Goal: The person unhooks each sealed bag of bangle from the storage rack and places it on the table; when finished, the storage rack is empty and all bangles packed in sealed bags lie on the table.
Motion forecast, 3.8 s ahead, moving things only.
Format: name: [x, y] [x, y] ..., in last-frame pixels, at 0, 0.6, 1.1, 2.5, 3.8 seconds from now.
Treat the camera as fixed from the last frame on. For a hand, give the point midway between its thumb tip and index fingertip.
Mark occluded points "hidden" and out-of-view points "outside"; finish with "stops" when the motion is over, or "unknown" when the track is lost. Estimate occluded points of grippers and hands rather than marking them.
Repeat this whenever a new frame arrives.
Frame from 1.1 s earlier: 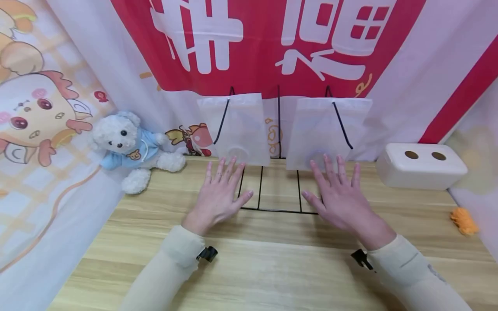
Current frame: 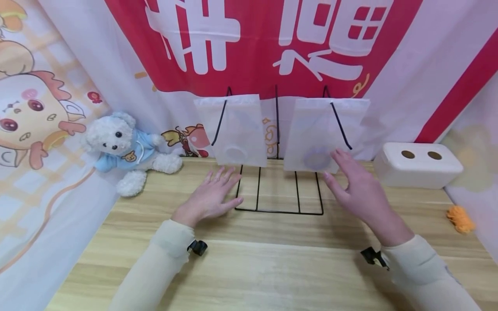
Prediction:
right hand: [323, 163] [347, 149] [362, 128] [359, 112] [361, 112]

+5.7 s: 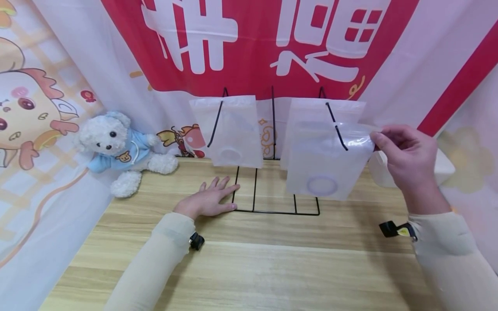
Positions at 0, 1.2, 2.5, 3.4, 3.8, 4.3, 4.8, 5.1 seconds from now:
sealed bag with lavender bangle: [328, 161] [333, 178] [356, 199] [421, 236] [422, 231] [410, 237] [410, 253] [409, 255]
right hand: [371, 132] [381, 150] [406, 170] [469, 207] [470, 204] [437, 192] [424, 207] [425, 211]

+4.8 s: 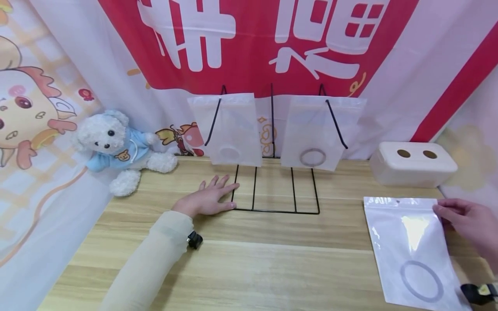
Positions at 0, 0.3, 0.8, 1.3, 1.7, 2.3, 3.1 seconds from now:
right hand: [426, 206] [427, 210] [424, 214] [427, 213] [427, 213] [420, 201] [395, 170]

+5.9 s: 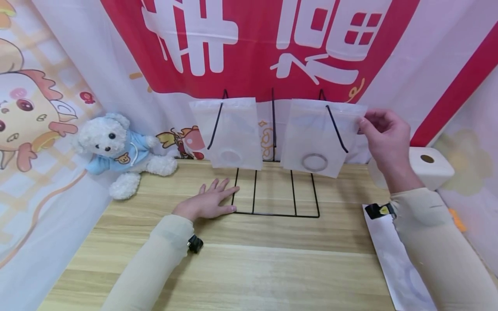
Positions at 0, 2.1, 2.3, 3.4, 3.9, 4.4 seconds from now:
sealed bag with brown bangle: [320, 138] [326, 150] [326, 151] [329, 163] [330, 167] [333, 173]
right hand: [355, 114] [362, 122] [363, 123] [368, 135] [372, 140] [375, 147]

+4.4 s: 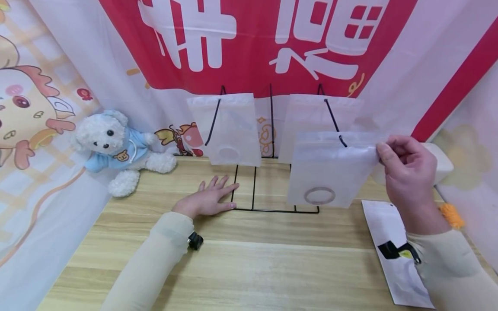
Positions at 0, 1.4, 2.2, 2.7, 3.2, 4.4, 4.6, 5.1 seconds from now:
sealed bag with brown bangle: [332, 169] [346, 187] [360, 220] [352, 224] [345, 231] [343, 245] stops
right hand: [375, 143] [395, 162] [410, 202] [388, 189] [366, 188] [358, 204] stops

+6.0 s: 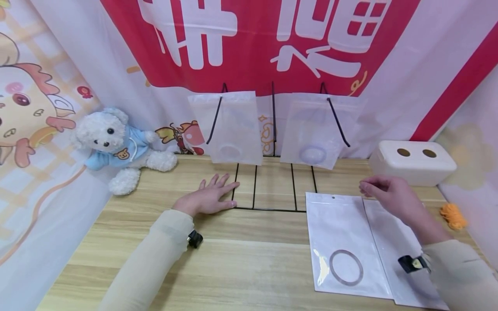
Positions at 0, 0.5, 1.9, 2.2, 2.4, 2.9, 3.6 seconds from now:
right hand: [355, 184] [358, 158] [356, 105] [354, 105] [353, 106] [353, 107] [357, 112]

